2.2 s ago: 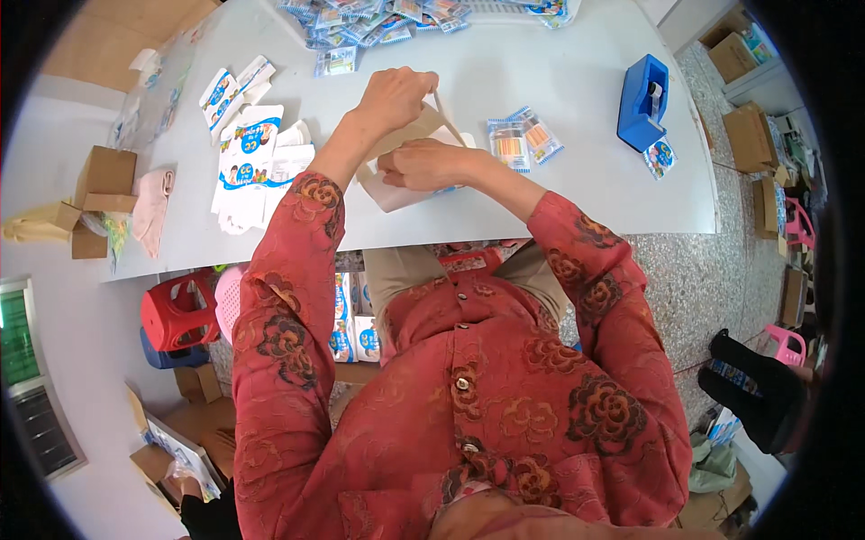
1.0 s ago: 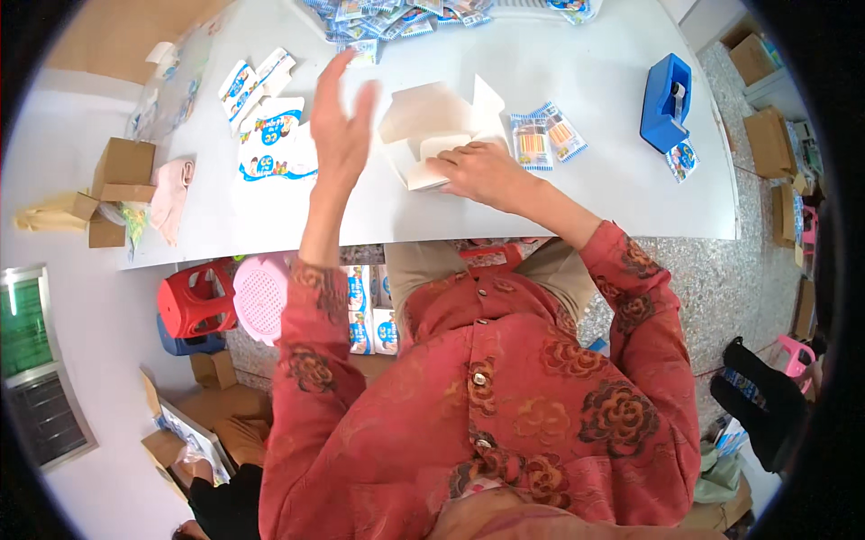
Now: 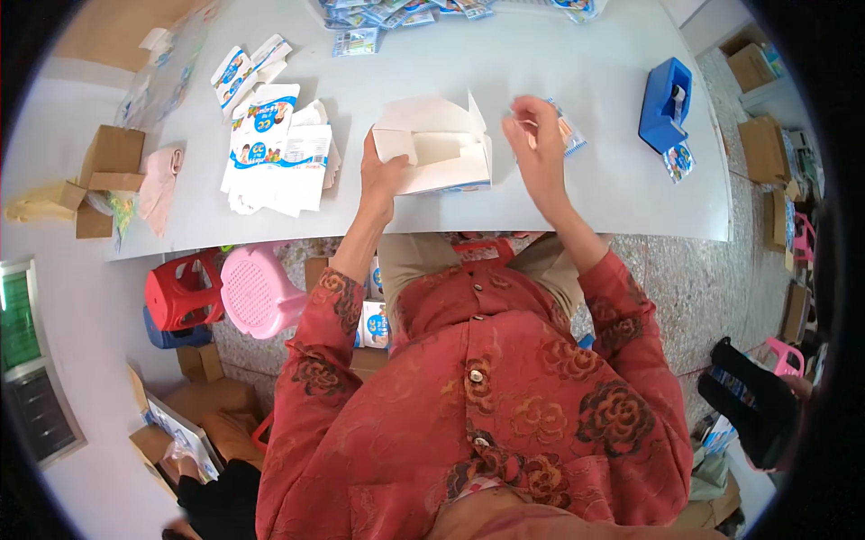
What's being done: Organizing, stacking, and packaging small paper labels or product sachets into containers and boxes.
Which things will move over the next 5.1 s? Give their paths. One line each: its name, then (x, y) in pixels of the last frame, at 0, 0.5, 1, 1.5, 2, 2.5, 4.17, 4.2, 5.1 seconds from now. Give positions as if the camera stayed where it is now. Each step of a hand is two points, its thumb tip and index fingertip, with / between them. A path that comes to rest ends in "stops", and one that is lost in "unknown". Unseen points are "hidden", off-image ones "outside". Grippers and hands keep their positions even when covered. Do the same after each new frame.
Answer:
white and blue cardboard display box: (435, 148) (440, 150) (447, 166) (449, 167) (435, 154) (446, 159) (428, 141) (428, 139) (355, 100)
sachet of orange candy sticks: (570, 135) (570, 135) (570, 135) (570, 135) (570, 135) (570, 135) (570, 135) (570, 135) (530, 124)
left hand: (404, 161)/(382, 126) (416, 163)/(390, 125) (421, 166)/(394, 136) (426, 178)/(408, 137) (403, 155)/(390, 114) (414, 156)/(398, 119) (414, 179)/(409, 147) (423, 178)/(419, 149) (370, 152)/(368, 139)
right hand: (497, 133)/(503, 110) (465, 149)/(475, 103) (469, 166)/(462, 121) (472, 168)/(462, 116) (464, 147)/(436, 100) (452, 160)/(426, 115) (486, 146)/(468, 129) (488, 142)/(471, 125) (520, 139)/(543, 100)

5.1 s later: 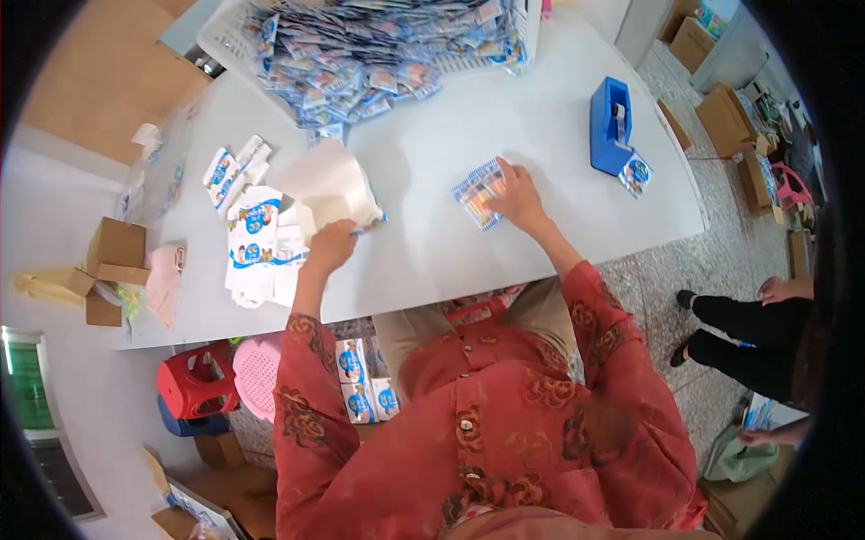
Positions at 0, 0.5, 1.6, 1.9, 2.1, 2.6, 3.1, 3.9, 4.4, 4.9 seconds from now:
stack of blue-edged sachets: hidden hidden hidden hidden hidden hidden hidden (442, 211) (438, 229) (431, 241)
heap of blue-edged sachets: hidden hidden (383, 114) (451, 137) (462, 142) (477, 163) (460, 147) (451, 176) stops
sachet of orange candy sticks: (489, 186) (482, 204) (482, 204) (482, 204) (482, 204) (482, 204) hidden hidden hidden hidden
left hand: (354, 240)/(350, 228) (313, 171)/(320, 164) (288, 243)/(292, 231) (433, 243)/(437, 223) (448, 212)/(440, 182) (430, 147)/(398, 128) (445, 157)/(425, 143) (425, 217)/(417, 204) (418, 243)/(418, 230) (406, 239)/(408, 239)
right hand: (486, 202)/(499, 159) (409, 143)/(398, 101) (437, 129)/(412, 117) (503, 162)/(477, 143) (512, 180)/(484, 161) (501, 184)/(495, 148) (483, 198)/(479, 180) (459, 210)/(454, 189) (448, 243)/(447, 195) (446, 253)/(434, 221)

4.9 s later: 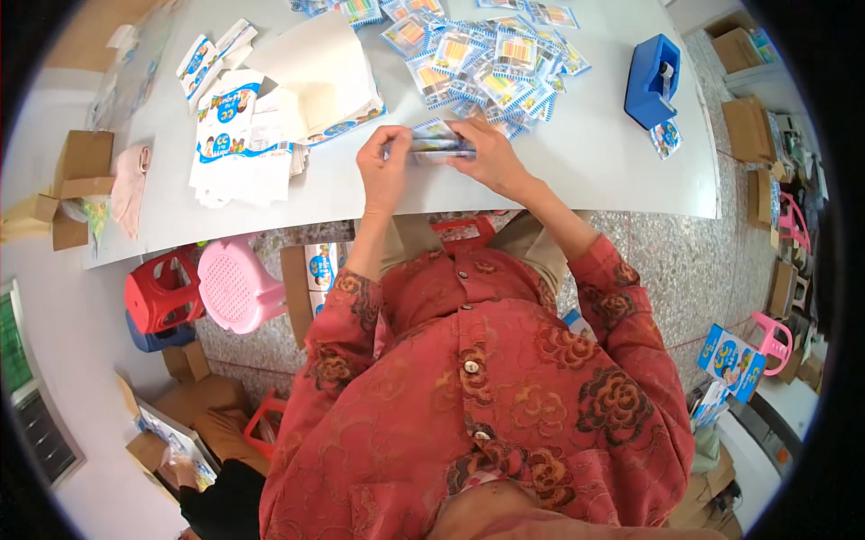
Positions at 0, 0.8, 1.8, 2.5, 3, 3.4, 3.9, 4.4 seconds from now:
stack of blue-edged sachets: (435, 143) (434, 154) (433, 170) (442, 167) (446, 182) stops
left hand: (406, 136)/(409, 137) (394, 140)/(400, 138) (417, 171)/(420, 150) (427, 154)/(428, 144) (439, 197)/(433, 163) (443, 185)/(438, 165) stops
right hand: (450, 159)/(442, 122) (447, 171)/(439, 136) (450, 181)/(443, 148) (455, 177)/(454, 147) (458, 190)/(454, 144) (461, 185)/(456, 161) (513, 71)/(527, 45) (514, 67)/(519, 51)

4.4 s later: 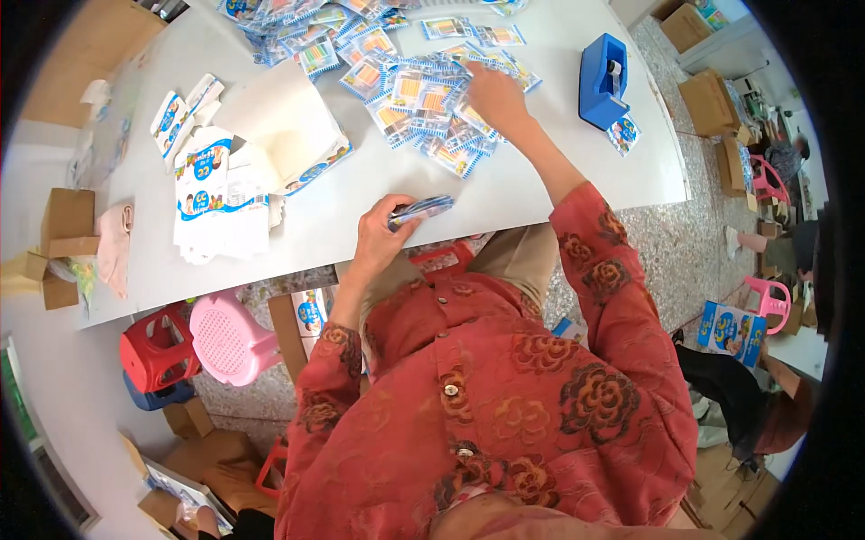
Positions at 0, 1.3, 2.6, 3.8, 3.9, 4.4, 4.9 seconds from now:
left hand: (418, 219)/(411, 204) (414, 222)/(413, 204) (403, 220)/(400, 199) (406, 232)/(400, 202) (406, 230)/(400, 197) stops
right hand: (469, 93)/(472, 77) (446, 149)/(439, 142) (410, 194)/(400, 194) (425, 121)/(404, 101) (423, 99)/(395, 81) (435, 72)/(427, 72) (448, 98)/(436, 94)

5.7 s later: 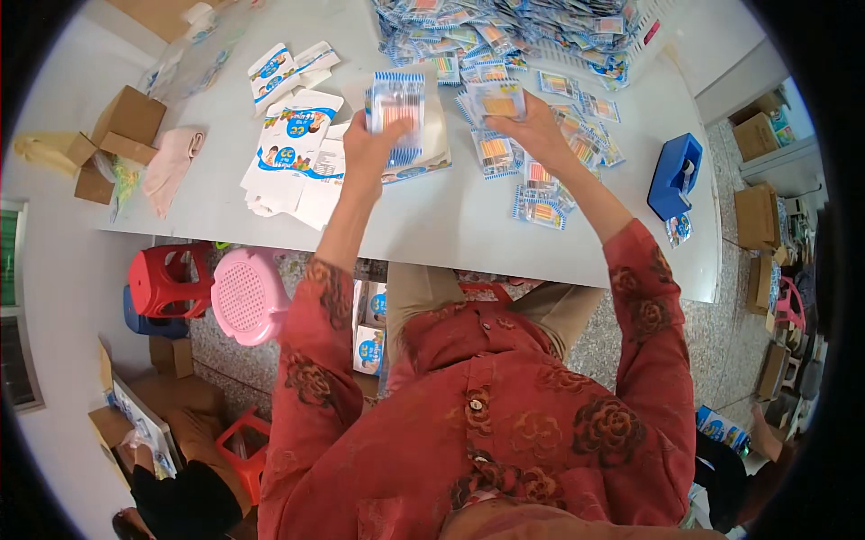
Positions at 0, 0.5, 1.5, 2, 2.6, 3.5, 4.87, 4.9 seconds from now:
stack of blue-edged sachets: (397, 111) (422, 128) (431, 131) stops
small bunch of blue-edged sachets: (495, 104) (482, 121) (464, 104) (388, 135) (394, 149) stops
small bunch of blue-edged sachets: hidden hidden hidden hidden hidden (512, 127) (535, 142) (534, 141)
sachets of pink candy sticks: hidden hidden hidden (494, 146) (494, 146) (493, 150) (515, 168) (514, 168)
left hand: (414, 124)/(395, 116) (425, 125)/(422, 122) (414, 121)/(393, 120) (375, 149)/(364, 128) (369, 148)/(362, 126) (497, 164)/(465, 137) (514, 165)/(513, 157) (514, 167)/(512, 156)
right hand: (485, 127)/(490, 104) (472, 138)/(477, 117) (456, 114)/(455, 104) (386, 148)/(399, 121) (395, 158)/(394, 154) (509, 130)/(518, 101) (533, 155)/(528, 139) (530, 153)/(525, 138)

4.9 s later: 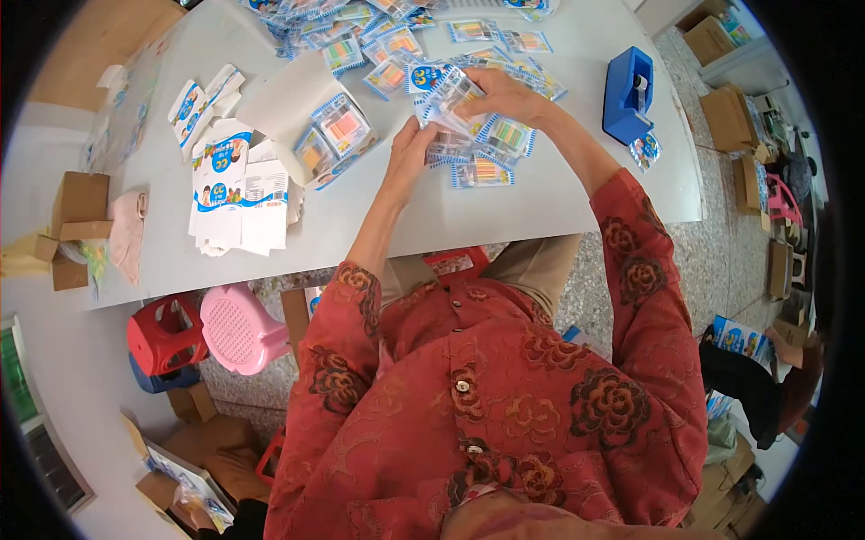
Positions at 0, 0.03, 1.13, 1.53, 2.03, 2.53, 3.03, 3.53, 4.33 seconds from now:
small bunch of blue-edged sachets: (457, 99) (454, 98) (315, 146) hidden hidden hidden hidden hidden hidden
sachets of pink candy sticks: (441, 134) (438, 134) (256, 153) (296, 137) (303, 143) (313, 142) (309, 155) stops
sachet of colorful candy sticks: (482, 173) (482, 173) (482, 173) (482, 173) (482, 173) (482, 173) (482, 173) (485, 172) (445, 184)
left hand: (439, 130)/(438, 121) (439, 133)/(437, 121) (266, 167)/(231, 166) (314, 150)/(294, 140) (302, 166)/(289, 150) (327, 180)/(330, 163) (321, 179)/(326, 162) (475, 178)/(471, 140) (437, 188)/(436, 175)
right hand: (457, 114)/(449, 97) (452, 113)/(445, 98) (311, 149)/(313, 111) (304, 133)/(305, 121) (316, 138)/(315, 112) (331, 159)/(320, 154) (467, 98)/(452, 62) (523, 116)/(509, 88) (523, 161)/(514, 140)

